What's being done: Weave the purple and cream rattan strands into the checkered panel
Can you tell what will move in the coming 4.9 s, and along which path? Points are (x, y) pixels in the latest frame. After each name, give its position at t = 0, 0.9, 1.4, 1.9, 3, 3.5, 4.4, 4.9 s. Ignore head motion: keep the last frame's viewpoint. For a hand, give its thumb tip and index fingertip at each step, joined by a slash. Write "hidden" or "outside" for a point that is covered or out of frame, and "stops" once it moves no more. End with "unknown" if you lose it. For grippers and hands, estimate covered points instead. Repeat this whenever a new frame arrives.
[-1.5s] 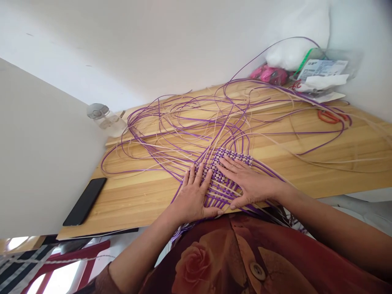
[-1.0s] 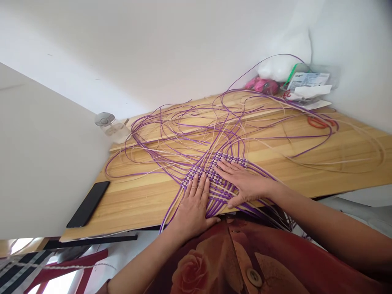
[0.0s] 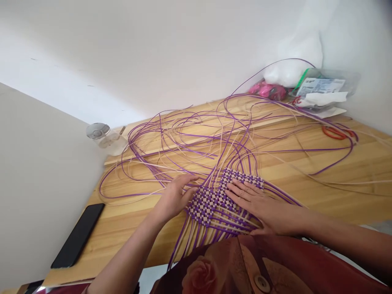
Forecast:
purple and cream checkered woven panel: (222, 194) (221, 197) (221, 196) (221, 198) (223, 205) (225, 197) (221, 204) (219, 205)
cream rattan strand pair: hidden hidden hidden hidden hidden hidden (223, 154) (216, 157)
left hand: (196, 189)/(200, 179) (207, 194)/(203, 185) (203, 189)/(205, 187) (213, 197)/(208, 197) (215, 200)/(216, 198) (216, 198)/(213, 196) (216, 197)/(214, 193) (216, 196)/(214, 192)
right hand: (249, 234)/(227, 193) (221, 210)/(210, 208) (222, 212)/(208, 206) (225, 214)/(212, 212) (222, 194)/(219, 196) (264, 133)/(274, 144) (220, 190)/(211, 187) (219, 182)/(213, 184)

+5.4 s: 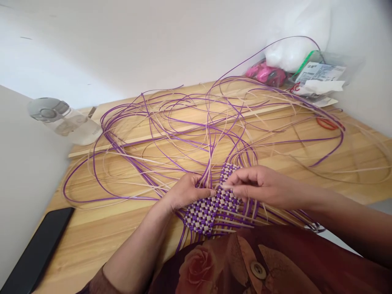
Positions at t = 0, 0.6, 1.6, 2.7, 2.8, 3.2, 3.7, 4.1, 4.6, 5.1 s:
cream rattan strand pair: (224, 185) (233, 199) (219, 218) (216, 217) (217, 218) (219, 216) (220, 214) (221, 215) (220, 215) (227, 196)
left hand: (216, 194)/(213, 194) (215, 199)/(216, 196) (218, 196)/(214, 195) (221, 196)/(216, 193) (221, 196)/(216, 193) (221, 196)/(218, 190) (222, 190)/(215, 193) (224, 192)/(212, 194) stops
right hand: (233, 185)/(229, 188) (229, 193)/(217, 184) (225, 185)/(216, 180) (231, 180)/(230, 185) (234, 185)/(231, 190) (231, 193)/(230, 197) (230, 196)/(235, 204) (234, 197)/(240, 205) (229, 223)/(235, 210) (238, 192)/(237, 197)

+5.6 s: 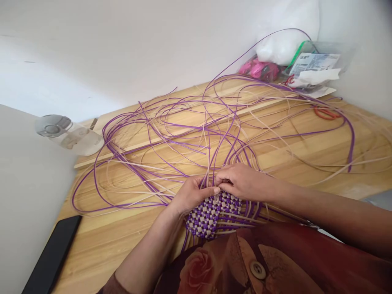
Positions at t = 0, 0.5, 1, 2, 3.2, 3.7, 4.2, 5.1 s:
purple and cream checkered woven panel: (220, 204) (224, 198) (225, 197) (224, 203) (225, 198) (223, 197) (222, 201) (221, 204)
cream rattan strand pair: (219, 185) (231, 153) (241, 125) (220, 180) hidden hidden (216, 171) (182, 163)
left hand: (222, 191)/(217, 191) (222, 192)/(212, 193) (221, 191)/(210, 193) (222, 192)/(216, 191) (221, 192)/(213, 194) (219, 190)/(209, 192) (219, 193)/(213, 193) (220, 195)/(219, 186)

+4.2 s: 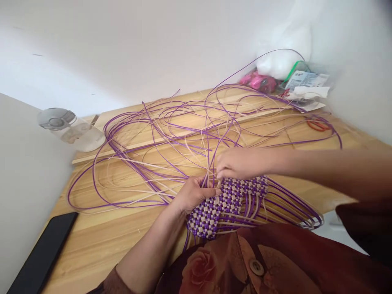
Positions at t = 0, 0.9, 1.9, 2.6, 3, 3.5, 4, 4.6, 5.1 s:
cream rattan strand pair: (219, 171) (187, 163) (183, 165) (186, 164) (186, 161) (186, 163) (186, 164) (183, 165) (182, 164)
left hand: (222, 193)/(215, 193) (222, 195)/(221, 187) (219, 187)/(217, 189) (221, 191)/(215, 193) (220, 189)/(216, 194) (220, 190)/(216, 193) (224, 193)/(221, 192) (216, 201)/(216, 200) (216, 200)/(219, 192)
right hand: (218, 177)/(222, 180) (204, 186)/(210, 190) (222, 202)/(223, 206) (225, 214)/(227, 218) (225, 210)/(227, 215) (222, 217)/(228, 219) (224, 187)/(225, 188) (228, 164)/(225, 165) (221, 182)/(218, 185)

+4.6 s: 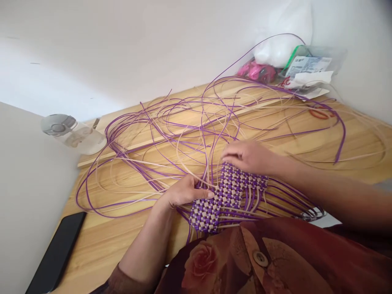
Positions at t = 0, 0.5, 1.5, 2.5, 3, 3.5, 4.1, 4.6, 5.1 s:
purple and cream checkered woven panel: (225, 196) (222, 198) (223, 200) (221, 197) (218, 191) (219, 193) (221, 194) stops
left hand: (215, 195)/(216, 195) (215, 194)/(219, 187) (216, 199)/(215, 196) (216, 199)/(216, 200) (214, 189)/(214, 189) (214, 189)/(210, 191) (214, 188)/(214, 191) (215, 188)/(213, 193) (215, 188)/(213, 189)
right hand: (226, 159)/(223, 160) (220, 176)/(217, 180) (218, 190)/(219, 188) (218, 189)/(219, 186) (211, 183)/(213, 179) (216, 178)/(214, 180) stops

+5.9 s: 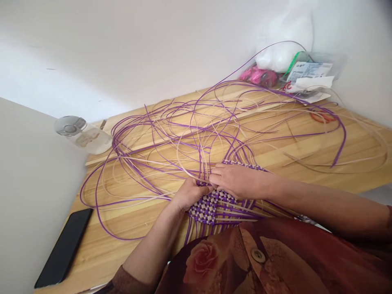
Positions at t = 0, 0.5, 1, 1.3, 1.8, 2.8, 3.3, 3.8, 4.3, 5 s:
right hand: (216, 186)/(215, 187) (219, 185)/(216, 190) (217, 187)/(215, 186) (219, 189)/(219, 189) (220, 193)/(222, 194) (220, 177)/(217, 180) (215, 179)/(216, 181) (222, 196)/(225, 197) (220, 196)/(222, 200) (216, 182)/(217, 181)

